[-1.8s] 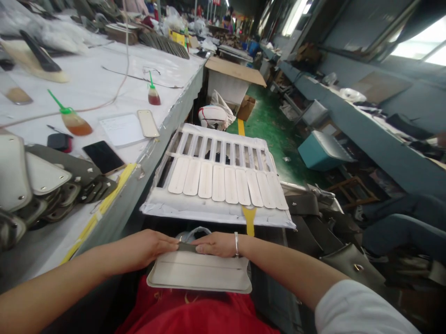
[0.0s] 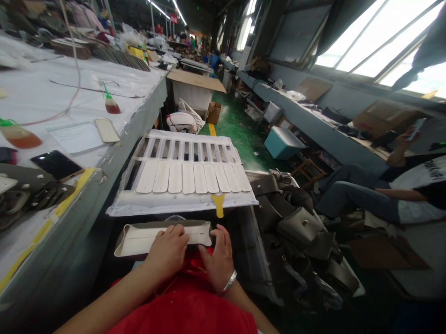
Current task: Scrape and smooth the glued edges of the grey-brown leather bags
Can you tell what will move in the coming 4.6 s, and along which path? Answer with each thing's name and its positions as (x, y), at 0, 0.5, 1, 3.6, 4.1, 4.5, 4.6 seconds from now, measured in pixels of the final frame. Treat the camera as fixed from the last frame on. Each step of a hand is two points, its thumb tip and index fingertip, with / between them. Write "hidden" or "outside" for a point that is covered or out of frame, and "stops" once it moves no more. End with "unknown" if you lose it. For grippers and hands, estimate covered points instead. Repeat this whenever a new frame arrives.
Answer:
grey-brown leather bag: (164, 239) (162, 239) (163, 235) (161, 228) (170, 235) stops
left hand: (185, 244)/(185, 247) (183, 242)/(184, 245) (164, 242)/(159, 248) (113, 239)/(116, 226) (170, 248)/(177, 226) (192, 250)/(199, 221) (193, 250)/(201, 221)
right hand: (205, 246)/(211, 236) (195, 243)/(187, 256) (188, 238)/(180, 252) (122, 238)/(110, 258) (228, 210)/(225, 217) (219, 203)/(223, 202) (221, 204)/(223, 204)

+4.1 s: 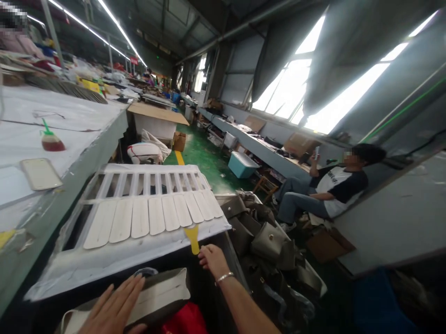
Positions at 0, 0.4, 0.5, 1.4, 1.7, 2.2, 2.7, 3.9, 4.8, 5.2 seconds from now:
grey-brown leather bag: (136, 302) (135, 300) (134, 301) (151, 282) (150, 280) (147, 296) (147, 288) hidden (132, 308) (130, 310)
yellow plastic scraper: (193, 238) (194, 229) (193, 232) (189, 267) (188, 260) (191, 264) (190, 269) (195, 269) (217, 307) (210, 303)
left hand: (137, 321)/(145, 285) (166, 313)/(172, 269) (167, 312)/(175, 267) (179, 251)/(186, 266) (174, 244)/(186, 268) (172, 266)/(178, 273) (178, 259)/(184, 271) unknown
right hand: (202, 247)/(200, 255) (192, 237)/(196, 235) (195, 238)/(197, 237) (187, 252)/(192, 262) (179, 246)/(187, 256) (178, 250)/(185, 259) (176, 256)/(183, 264) (178, 258)/(187, 265) (209, 292)/(209, 300) (202, 301)/(200, 297)

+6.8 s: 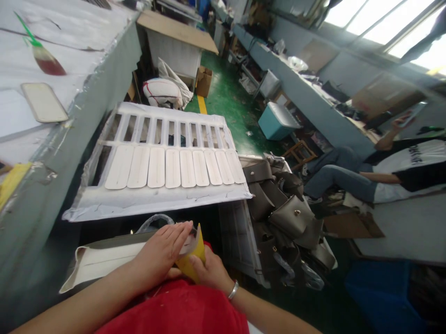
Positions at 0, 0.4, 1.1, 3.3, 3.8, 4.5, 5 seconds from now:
grey-brown leather bag: (129, 259) (136, 263) (135, 263) hidden (137, 254) (122, 259) (128, 263)
yellow plastic scraper: (194, 260) (241, 251) (215, 214) (85, 232) (93, 230) (104, 236) (133, 233)
left hand: (181, 267)/(193, 228) (172, 279)/(178, 238) (191, 272)/(194, 236) unknown
right hand: (192, 258)/(193, 250) (234, 250)/(232, 243) (204, 215)/(199, 212) (32, 270)/(73, 247) (43, 256)/(80, 242) (65, 248)/(96, 242) (99, 238)/(124, 236)

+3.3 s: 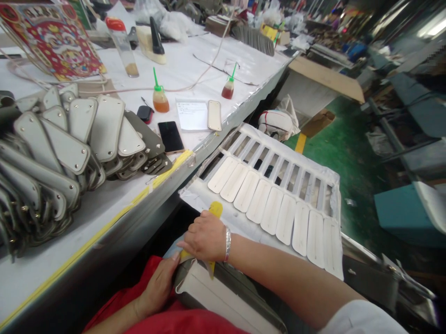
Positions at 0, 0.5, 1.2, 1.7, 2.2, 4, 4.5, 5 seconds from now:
grey-brown leather bag: hidden (225, 294) (221, 297) (227, 310) (207, 327) (235, 316) (237, 311) (231, 316)
yellow plastic scraper: (206, 239) (210, 241) (214, 253) (234, 273) outside (164, 329) (168, 319) (184, 318)
right hand: (175, 249)/(191, 241) (182, 240)/(195, 240) (192, 243)/(203, 249) (213, 255)/(222, 263) outside (180, 323)/(166, 314) (180, 309)/(173, 304) (182, 321)/(175, 317)

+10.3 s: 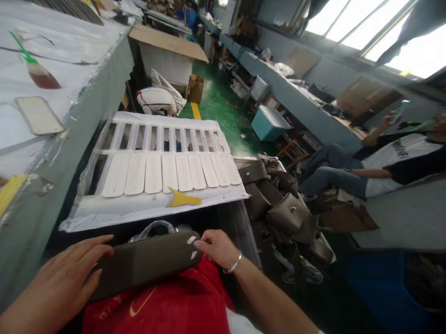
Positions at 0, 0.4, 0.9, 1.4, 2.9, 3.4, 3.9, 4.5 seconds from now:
grey-brown leather bag: (150, 243) (142, 248) (143, 243) (142, 247) (134, 246) (113, 255) (122, 253) (125, 259)
grey-brown leather base panel: (143, 263) (135, 267) (137, 261) (137, 266) (140, 261) (117, 267) (127, 265) (128, 268)
left hand: (108, 267)/(114, 253) (186, 268)/(191, 242) (186, 260)/(195, 242) (187, 262)/(193, 244) (74, 272)/(63, 289) (73, 272)/(54, 285) (71, 273)/(70, 267) (68, 274)/(84, 257)
right hand: (195, 243)/(201, 249) (197, 243)/(202, 249) (199, 244)/(204, 249) (198, 244)/(205, 249) (187, 240)/(197, 241) (121, 275)/(129, 237) (71, 300)/(77, 258) (93, 315)/(104, 244)

